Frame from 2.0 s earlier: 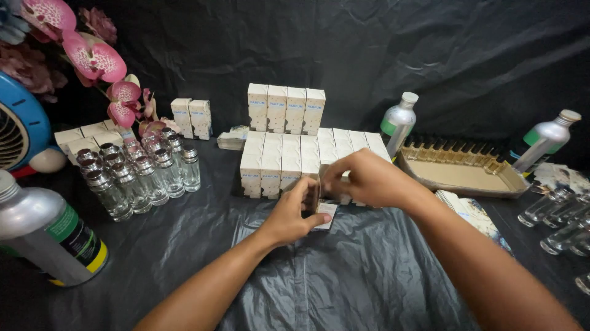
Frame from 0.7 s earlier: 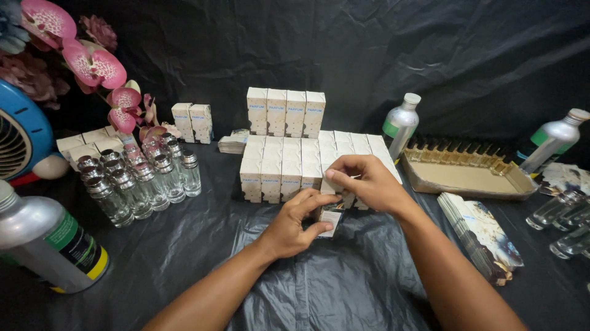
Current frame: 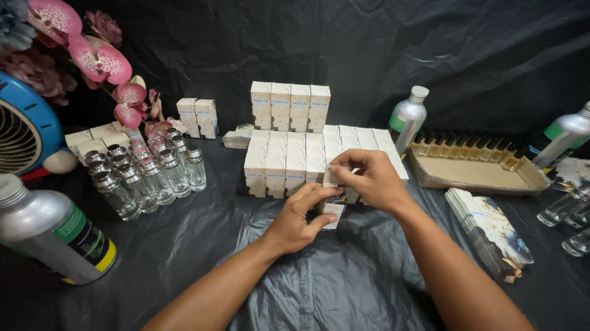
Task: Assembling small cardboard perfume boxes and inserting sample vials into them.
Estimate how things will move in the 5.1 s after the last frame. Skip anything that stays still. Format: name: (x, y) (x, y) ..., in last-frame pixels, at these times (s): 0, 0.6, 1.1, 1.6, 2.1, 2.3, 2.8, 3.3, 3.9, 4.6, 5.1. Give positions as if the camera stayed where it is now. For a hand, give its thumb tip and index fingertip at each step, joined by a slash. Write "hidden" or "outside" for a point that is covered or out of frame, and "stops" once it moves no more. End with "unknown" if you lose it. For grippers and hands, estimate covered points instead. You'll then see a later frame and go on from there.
left hand: (336, 216)/(341, 191) (335, 215)/(341, 190) (335, 215)/(341, 191) (334, 216)/(341, 190) (335, 217)/(340, 191) (335, 216)/(341, 191) (335, 216)/(340, 192) (334, 216)/(340, 190) (333, 214)/(318, 188) (338, 224)/(319, 189) (333, 220)/(331, 186)
right hand: (330, 168)/(329, 165) (338, 169)/(332, 165) (339, 170)/(330, 166) (339, 170)/(331, 167) (337, 168)/(331, 167) (328, 170)/(329, 169) (330, 169)/(328, 166) (335, 180)/(331, 165) (334, 197)/(336, 194) (345, 215)/(330, 196) (344, 215)/(337, 196)

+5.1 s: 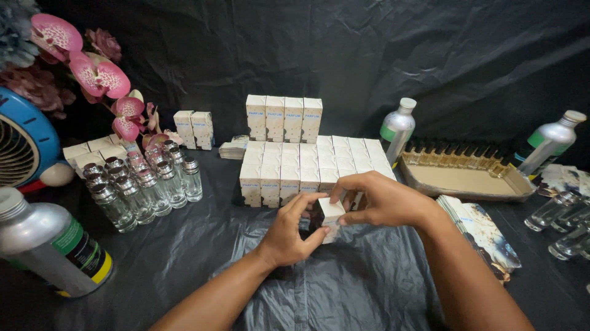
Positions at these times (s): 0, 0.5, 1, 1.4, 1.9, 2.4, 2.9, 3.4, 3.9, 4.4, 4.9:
white patterned perfume box: (329, 219) (351, 144) (329, 120) stops
white and blue patterned perfume carton: (485, 233) hidden hidden hidden hidden hidden (487, 224) (493, 205) (413, 185) (361, 183) (341, 187)
left hand: (329, 228)/(326, 195) (308, 147)/(310, 140) (319, 116)/(321, 101) (316, 115)/(322, 102) (348, 112)/(350, 106) (454, 204)/(447, 200) (468, 243)/(464, 242) (504, 197)/(452, 195) (412, 192)/(388, 159) (374, 197)/(362, 154) (357, 180)/(348, 171)
right hand: (340, 223)/(332, 205) (366, 144)/(364, 121) (340, 118)/(336, 103) (339, 118)/(330, 104) (359, 115)/(358, 108) (462, 204)/(466, 201) (478, 240)/(496, 235) (480, 211)/(490, 200) (407, 204)/(400, 162) (361, 207)/(358, 159) (358, 172)/(371, 131)

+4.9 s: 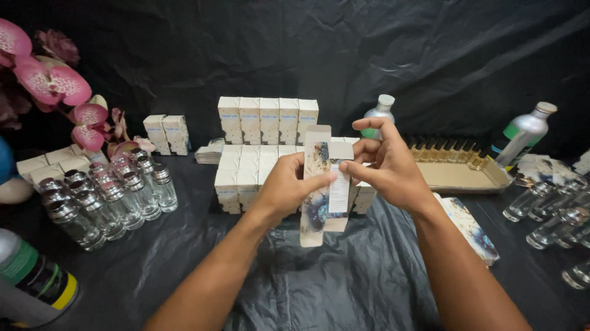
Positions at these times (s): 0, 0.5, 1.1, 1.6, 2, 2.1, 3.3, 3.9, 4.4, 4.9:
white and blue patterned perfume carton: (324, 186) (310, 172) (311, 176) (310, 177) (311, 177) (310, 176) (319, 182) (319, 182) (316, 182) (315, 179)
left hand: (341, 178)/(332, 169) (320, 149)/(318, 159) (321, 149)/(319, 161) (321, 148)/(318, 161) (321, 153)/(322, 160) (315, 150)/(314, 158) (331, 169)/(325, 173) (332, 168)/(326, 175) (328, 169)/(324, 176) (326, 165)/(320, 176)
right hand: (343, 169)/(353, 127) (326, 185)/(331, 145) (327, 190)/(328, 152) (325, 195)/(324, 156) (324, 178)/(330, 144) (320, 194)/(323, 154) (330, 169)/(336, 161) (331, 159)/(336, 164) (331, 161)/(335, 166) (325, 195)/(332, 193)

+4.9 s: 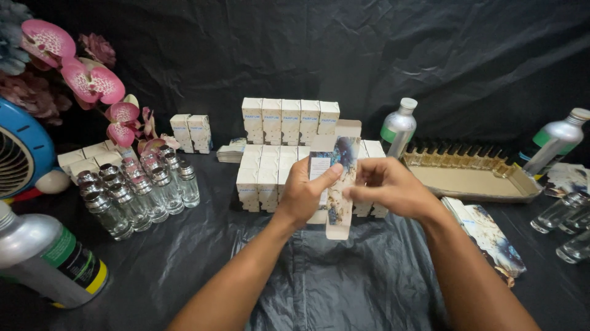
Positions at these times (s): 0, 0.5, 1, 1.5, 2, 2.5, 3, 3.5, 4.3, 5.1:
white and blue patterned perfume carton: (335, 178) (328, 176) (334, 176) (330, 188) (328, 200) (332, 202) (331, 201) (331, 203) stops
left hand: (347, 165)/(340, 175) (340, 162)/(335, 172) (346, 175)/(335, 162) (343, 195)/(331, 175) (335, 209)/(322, 179) (339, 215)/(317, 178) stops
right hand: (345, 194)/(351, 193) (337, 204)/(340, 196) (347, 174)/(340, 174) (373, 125)/(358, 131) (325, 156)/(324, 155) (334, 158)/(332, 156) (331, 158)/(327, 156) (331, 161)/(326, 157) (336, 160)/(329, 157) (324, 166)/(323, 162)

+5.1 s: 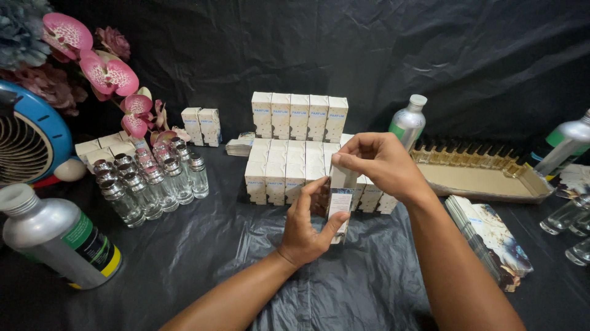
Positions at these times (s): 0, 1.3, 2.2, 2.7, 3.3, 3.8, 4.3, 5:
white and blue patterned perfume carton: (339, 203) (335, 203) (330, 199) (334, 203) (331, 201) (331, 200) (328, 199) (367, 188)
left hand: (345, 215)/(324, 179) (344, 216)/(319, 172) (339, 210)/(312, 163) (344, 213)/(332, 173) (339, 207)/(317, 172) (338, 206)/(319, 170) (335, 195)/(320, 170) (360, 218)/(354, 192)
right hand: (334, 162)/(332, 158) (343, 149)/(338, 146) (342, 162)/(333, 153) (340, 181)/(344, 149) (336, 177)/(331, 172) (336, 175)/(336, 174) (337, 201)/(324, 163) (375, 205)/(370, 131)

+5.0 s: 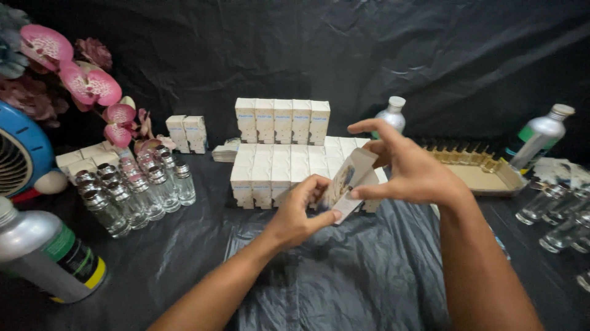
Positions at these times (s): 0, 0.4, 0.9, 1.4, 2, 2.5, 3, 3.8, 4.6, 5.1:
white and blue patterned perfume carton: (348, 187) (399, 203) (435, 193) (454, 181) (454, 190) (417, 206) (331, 213) (312, 216) stops
amber sample vial with black cap: (490, 164) (490, 164) (490, 164) (490, 163) (492, 162) (466, 117) (330, 194) hidden hidden hidden
left hand: (343, 216)/(336, 192) (403, 221)/(390, 200) (438, 204)/(429, 179) (459, 188)/(448, 161) (459, 200)/(449, 177) (420, 219)/(413, 202) (338, 223)/(327, 203) (319, 228)/(301, 191) (317, 223)/(318, 196) (315, 224)/(317, 196)
right hand: (355, 202)/(348, 132) (408, 202)/(405, 145) (487, 151)/(486, 147) (491, 164)/(491, 147) (499, 166)/(496, 162) (478, 107)/(473, 102) (338, 181)/(331, 178) (326, 176)/(321, 175) (323, 185)/(327, 183) (314, 207)/(309, 182)

